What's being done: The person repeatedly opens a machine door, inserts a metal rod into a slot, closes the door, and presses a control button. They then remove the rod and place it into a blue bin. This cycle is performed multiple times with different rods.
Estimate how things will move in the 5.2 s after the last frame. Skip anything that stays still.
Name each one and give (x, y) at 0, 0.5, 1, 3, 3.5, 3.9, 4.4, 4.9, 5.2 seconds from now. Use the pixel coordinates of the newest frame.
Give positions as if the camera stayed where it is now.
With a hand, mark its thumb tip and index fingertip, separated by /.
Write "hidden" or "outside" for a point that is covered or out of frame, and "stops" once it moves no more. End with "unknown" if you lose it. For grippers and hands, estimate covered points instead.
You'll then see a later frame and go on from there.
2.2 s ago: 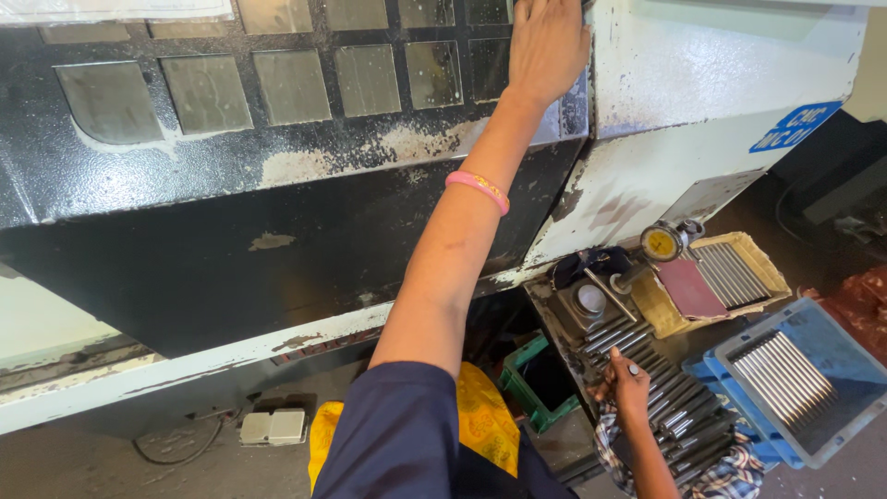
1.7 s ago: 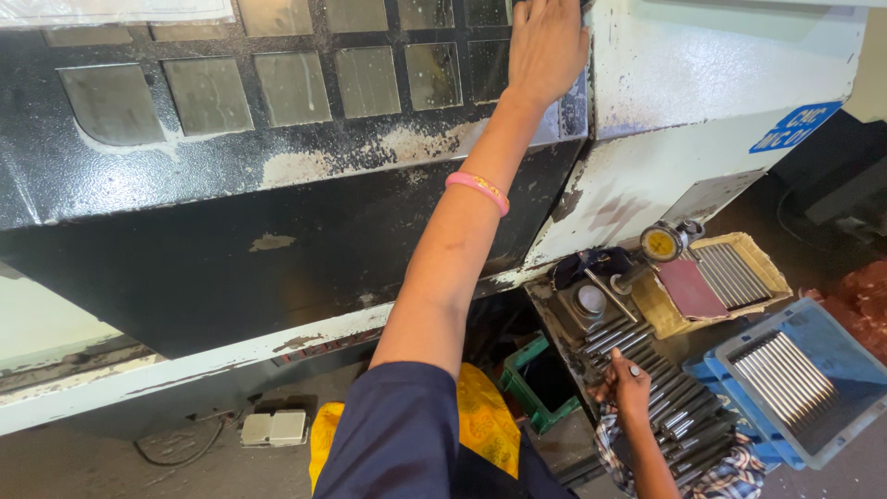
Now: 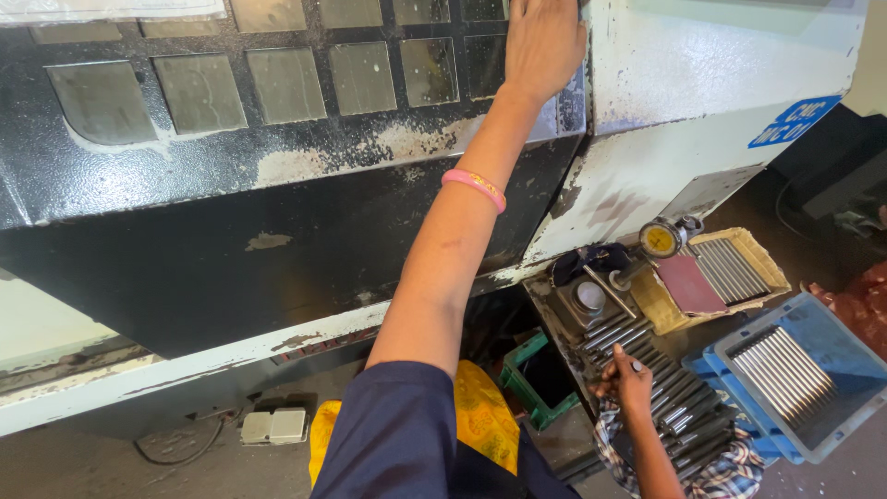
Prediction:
black sliding machine door: (304, 165) (304, 165) (304, 165) hidden hidden outside outside (83, 90) (83, 90)
steel rod: (635, 369) (634, 367) (628, 365) (644, 364) (620, 362) (550, 287) (324, 27) hidden hidden
right hand: (620, 346)/(612, 371) (617, 345)/(608, 369) (612, 346)/(603, 368) (628, 342)/(614, 362) (605, 346)/(590, 344) (547, 264)/(520, 280) outside/(319, 6) outside outside

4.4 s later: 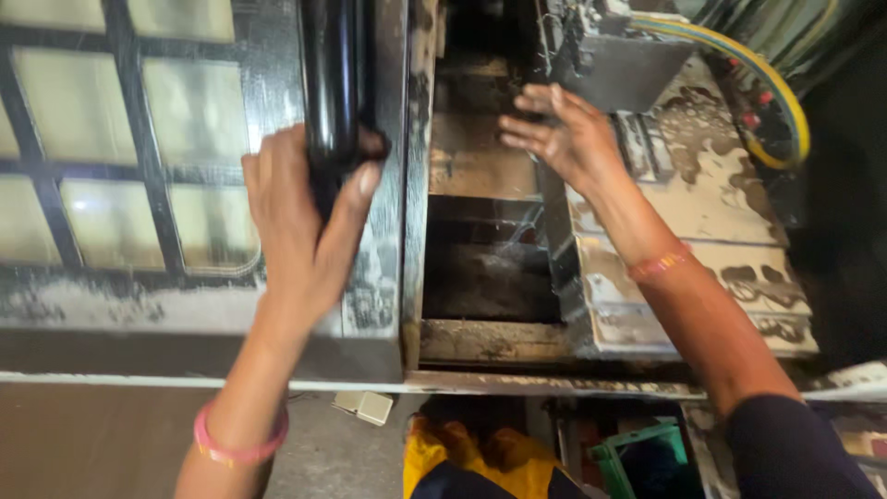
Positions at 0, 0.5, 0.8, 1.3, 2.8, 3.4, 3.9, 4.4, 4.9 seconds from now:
black sliding machine door: (173, 194) (321, 197) stops
steel rod with shiny machined end: hidden (465, 1) (465, 1) (507, 17) hidden hidden hidden hidden hidden
left hand: (380, 174)/(351, 143) (422, 201)/(392, 169) (435, 231)/(414, 210) (417, 184)/(390, 160) (450, 137)/(399, 97) (458, 138)/(402, 88) (460, 139)/(409, 87) (455, 131)/(398, 78) (463, 140)/(409, 88)
right hand: (562, 91)/(533, 94) (468, 20)/(462, 24) (494, 9)/(484, 10) outside (466, 30)/outside (439, 45)/outside (429, 46)/outside (425, 47)/outside (440, 37)/outside

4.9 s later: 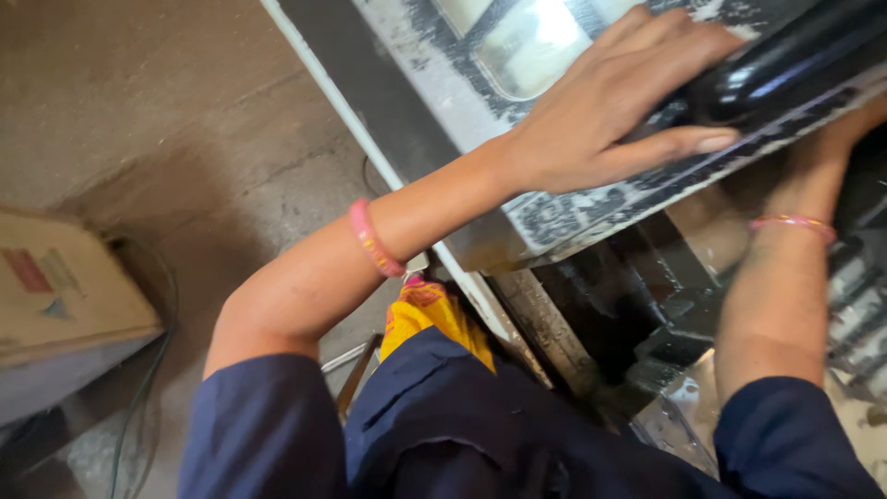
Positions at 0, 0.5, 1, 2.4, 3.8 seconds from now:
black sliding machine door: (547, 90) (547, 90) (547, 90) (547, 90) (725, 186)
steel rod: hidden hidden (865, 37) hidden outside
steel rod with shiny machined end: hidden hidden (784, 105) hidden outside
left hand: (716, 146)/(740, 42) (707, 165)/(731, 95) (670, 154)/(679, 103) (593, 183)/(599, 157) (718, 251)/(720, 126)
right hand: (813, 42)/outside (866, 56)/outside (783, 71)/outside (775, 102)/(764, 96) outside

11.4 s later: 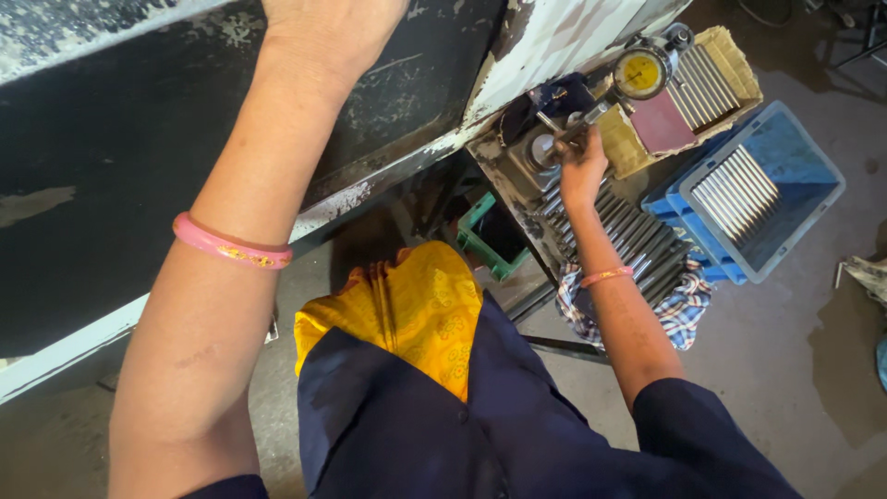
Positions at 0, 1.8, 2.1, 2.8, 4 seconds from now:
steel rod with shiny machined end: (565, 134) (605, 174) (591, 276) (611, 278) (513, 235)
right hand: (561, 145)/(572, 127) (589, 187)/(593, 181) (583, 292)/(595, 287) (599, 298)/(609, 291) (512, 248)/(508, 240)

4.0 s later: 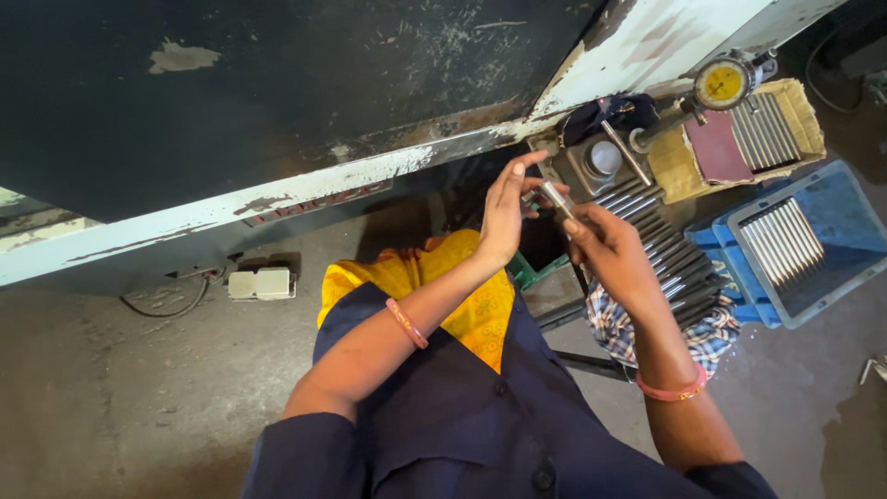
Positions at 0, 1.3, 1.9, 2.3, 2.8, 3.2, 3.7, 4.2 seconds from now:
steel rod with shiny machined end: (570, 215) (760, 300) (771, 329) (748, 293) (703, 252) (704, 253) (700, 256) (711, 274)
flat metal snap gauge: (534, 201) (576, 309) (596, 304) (615, 299) (649, 290) (649, 290) (649, 290) hidden
left hand: (519, 166)/(546, 157) (599, 280)/(599, 303) (584, 311)/(600, 290) (744, 294)/(760, 267) (711, 235)/(722, 224) (698, 233)/(713, 218) (706, 241)/(719, 225) (723, 285)/(746, 262)
right hand: (568, 225)/(563, 220) (770, 291)/(745, 284) (816, 347)/(738, 323) (762, 296)/(731, 288) (691, 275)/(690, 257) (683, 269)/(702, 251) (676, 270)/(699, 255) (683, 258)/(691, 243)

